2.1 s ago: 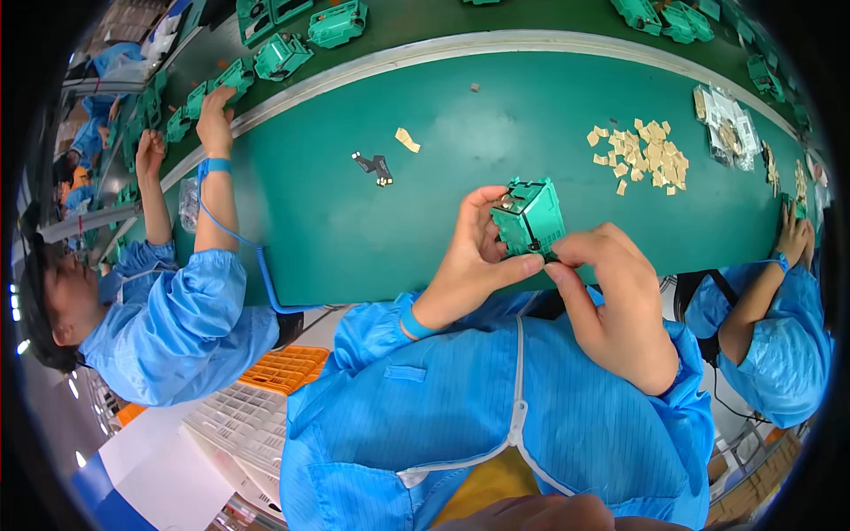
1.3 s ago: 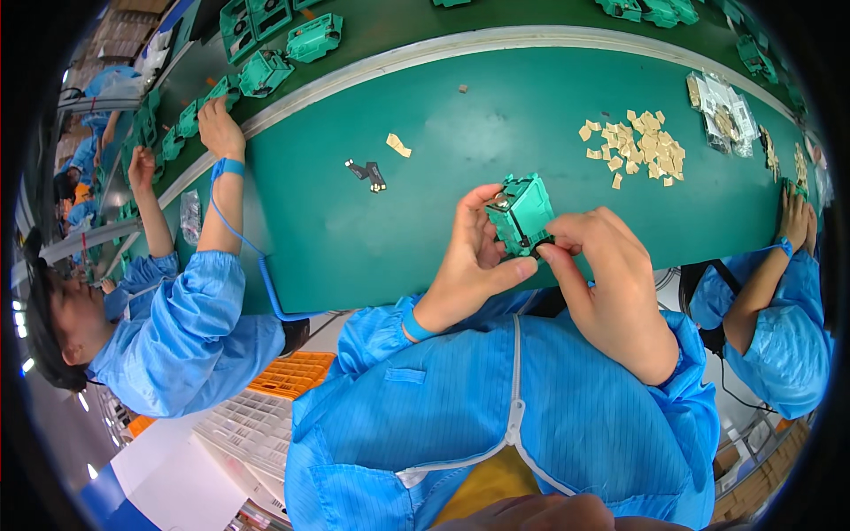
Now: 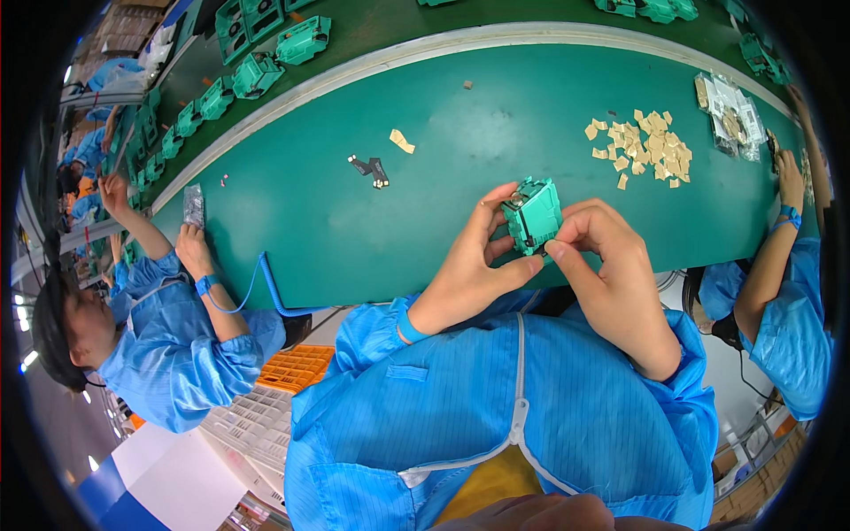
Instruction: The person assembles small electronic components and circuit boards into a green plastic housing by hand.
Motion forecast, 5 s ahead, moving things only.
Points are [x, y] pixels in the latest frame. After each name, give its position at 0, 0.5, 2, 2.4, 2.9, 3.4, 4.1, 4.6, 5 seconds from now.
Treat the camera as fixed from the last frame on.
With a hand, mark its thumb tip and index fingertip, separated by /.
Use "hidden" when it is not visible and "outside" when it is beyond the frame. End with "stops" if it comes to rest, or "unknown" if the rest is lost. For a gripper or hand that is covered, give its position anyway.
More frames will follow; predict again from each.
green plastic housing: [533, 215] [536, 210] [550, 190] [569, 176] [504, 17] outside outside stops
black flex circuit with tan backing: [401, 141] [401, 141] [401, 141] [401, 141] [401, 141] [401, 141] [408, 132] [445, 132] [485, 134]
left hand: [534, 264]/[517, 181] [530, 259]/[517, 179] [557, 261]/[510, 164] [554, 231]/[539, 153] [499, 199]/[439, 132] [373, 193]/[340, 167] [404, 178]/[382, 158] [434, 180]/[414, 157] [487, 170]/[474, 138]
right hand: [556, 248]/[564, 242] [557, 247]/[571, 237] [585, 189]/[566, 156] [594, 203]/[578, 140] [539, 18]/[539, 10] outside/[532, 3] [424, 134]/[413, 118] [437, 142]/[431, 125] [473, 156]/[468, 125]

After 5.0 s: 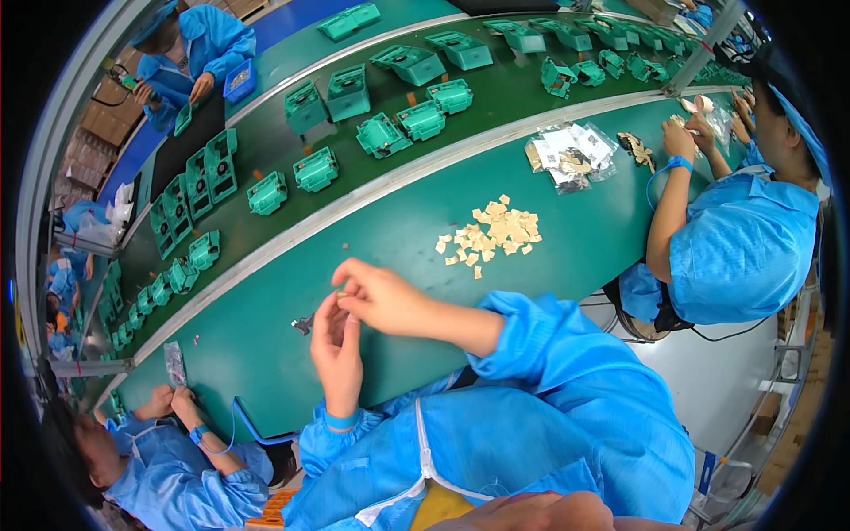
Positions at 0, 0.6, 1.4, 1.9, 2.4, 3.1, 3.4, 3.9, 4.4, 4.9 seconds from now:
black flex circuit with tan backing: [341, 295] [463, 276] [474, 264] [477, 252] [480, 256] [500, 240] [491, 228] [480, 233] stops
left hand: [359, 315]/[345, 293] [453, 292]/[455, 280] [464, 267]/[460, 267] [474, 268]/[471, 256] [476, 272]/[477, 262] [463, 247]/[460, 246] [478, 245]/[477, 238] [479, 242]/[487, 245] [480, 241]/[483, 251] [478, 241]/[479, 253]
right hand: [348, 307]/[340, 284] [461, 289]/[454, 265] [484, 279]/[478, 272] [487, 264]/[484, 259] [494, 265]/[491, 259] [508, 246]/[504, 244] [503, 239]/[503, 232] [493, 249]/[496, 240] stops

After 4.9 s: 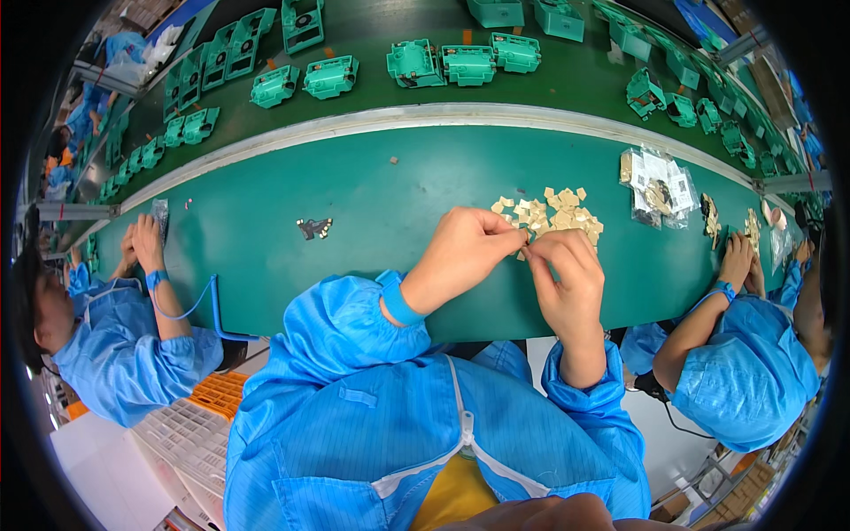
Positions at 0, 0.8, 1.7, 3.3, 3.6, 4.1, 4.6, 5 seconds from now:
green plastic housing: [644, 93] [644, 93] [644, 93] [633, 95] [496, 204] [458, 254] [457, 237] [460, 239]
black flex circuit with tan backing: [527, 240] [532, 238] [527, 234] hidden hidden hidden [515, 278] [511, 283]
left hand: [520, 235]/[513, 246] [525, 233]/[518, 241] [524, 220]/[517, 229] [493, 206]/[483, 198] [437, 201]/[436, 200] [459, 311]/[491, 252] [473, 286]/[481, 234] [474, 289]/[484, 237]
right hand: [532, 252]/[536, 248] [535, 248]/[540, 244] [533, 249]/[541, 244] [621, 80]/[660, 71] [506, 198]/[475, 135] [521, 237]/[529, 238] [504, 285]/[517, 277] [501, 290]/[517, 285]

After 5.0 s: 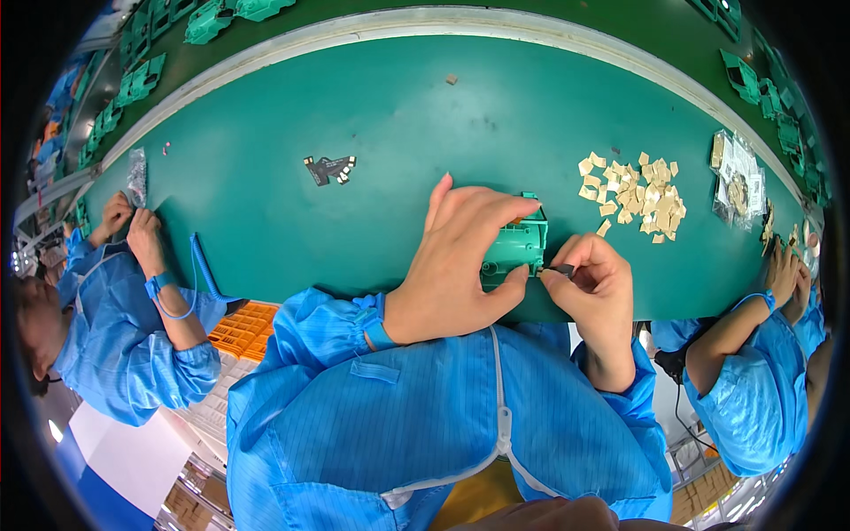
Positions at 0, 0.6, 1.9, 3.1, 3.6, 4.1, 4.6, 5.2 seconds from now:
green plastic housing: [517, 240] [516, 243] [517, 245] [504, 255] [512, 266] stops
black flex circuit with tan backing: [559, 269] [557, 269] hidden [534, 270] [523, 282] [517, 291] stops
left hand: [511, 271]/[534, 209] [514, 273]/[535, 209] [514, 270]/[531, 210] [501, 286]/[511, 194] [501, 304]/[488, 174] [486, 304]/[502, 207] [490, 298]/[496, 213] [501, 307]/[486, 223]

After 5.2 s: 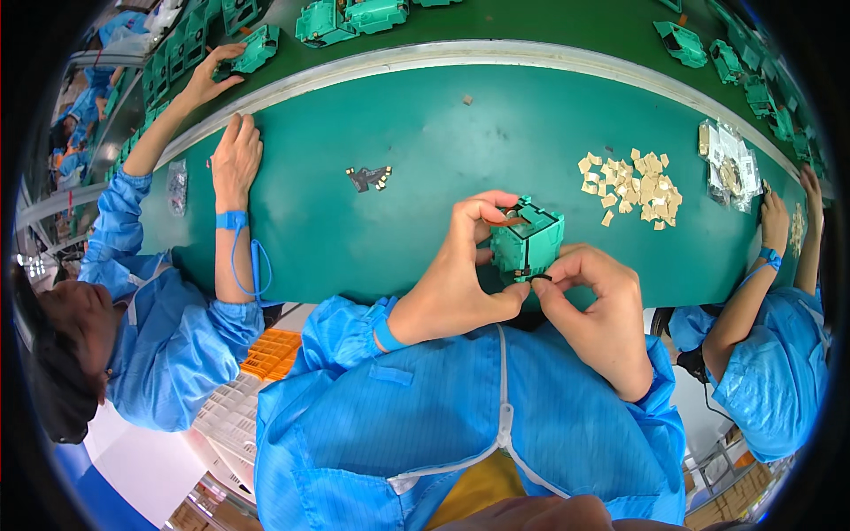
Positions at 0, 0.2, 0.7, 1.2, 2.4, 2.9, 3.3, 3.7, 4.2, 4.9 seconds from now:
green plastic housing: [527, 240] [529, 243] [548, 234] [499, 164] outside stops
black flex circuit with tan backing: hidden hidden hidden hidden hidden [414, 157] [537, 229] [607, 203] [629, 202] [635, 204]
left hand: [523, 290]/[505, 215] [524, 291]/[506, 214] [545, 297]/[527, 190] [541, 225]/[491, 123] [372, 182]/[353, 165] [386, 186]/[367, 165] [523, 201]/[530, 176] [599, 198]/[599, 181] [617, 205]/[631, 196] [619, 194]/[623, 184]
right hand: [542, 286]/[555, 276] [548, 281]/[569, 270] [569, 259]/[608, 240] [580, 178]/[576, 162] [426, 172]/[423, 163] [425, 173]/[423, 163] [539, 229]/[540, 218] [605, 221]/[606, 211] [629, 210]/[633, 204] [639, 211]/[640, 209]

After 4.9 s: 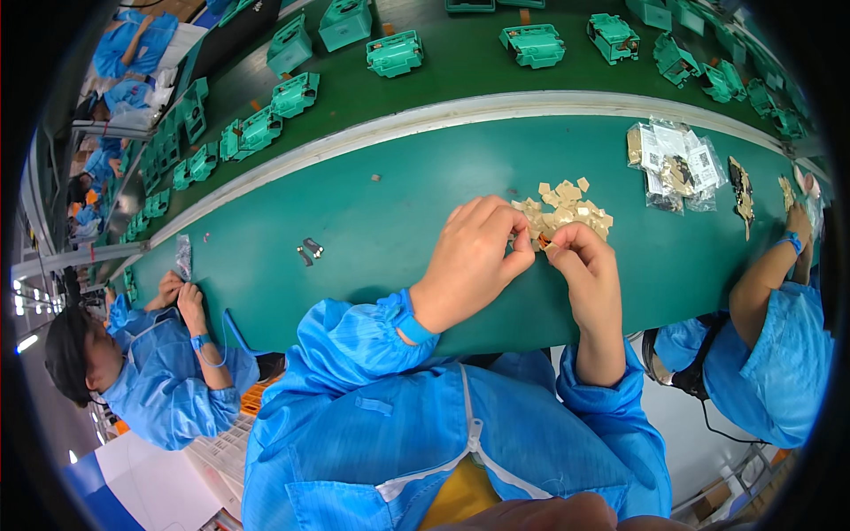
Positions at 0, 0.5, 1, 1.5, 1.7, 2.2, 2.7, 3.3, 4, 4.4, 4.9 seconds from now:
black flex circuit with tan backing: [543, 243] [559, 221] [556, 211] [547, 229] [546, 231] [553, 228] [558, 226] [563, 224] [568, 222] stops
left hand: [518, 237]/[517, 228] [518, 227]/[523, 217] [520, 214]/[528, 200] [535, 224]/[545, 229] [535, 225]/[545, 234] [543, 225]/[547, 232] [551, 219]/[558, 225] [555, 216]/[561, 227] [560, 216]/[566, 224] [560, 216]/[566, 224] [559, 209]/[565, 216]
right hand: [549, 250]/[551, 248] [564, 237]/[562, 226] [558, 230]/[560, 218] [549, 240]/[558, 226] [546, 242]/[553, 234] [555, 238]/[561, 232] [561, 234]/[568, 230] [566, 231]/[574, 230] [570, 231]/[578, 227] stops

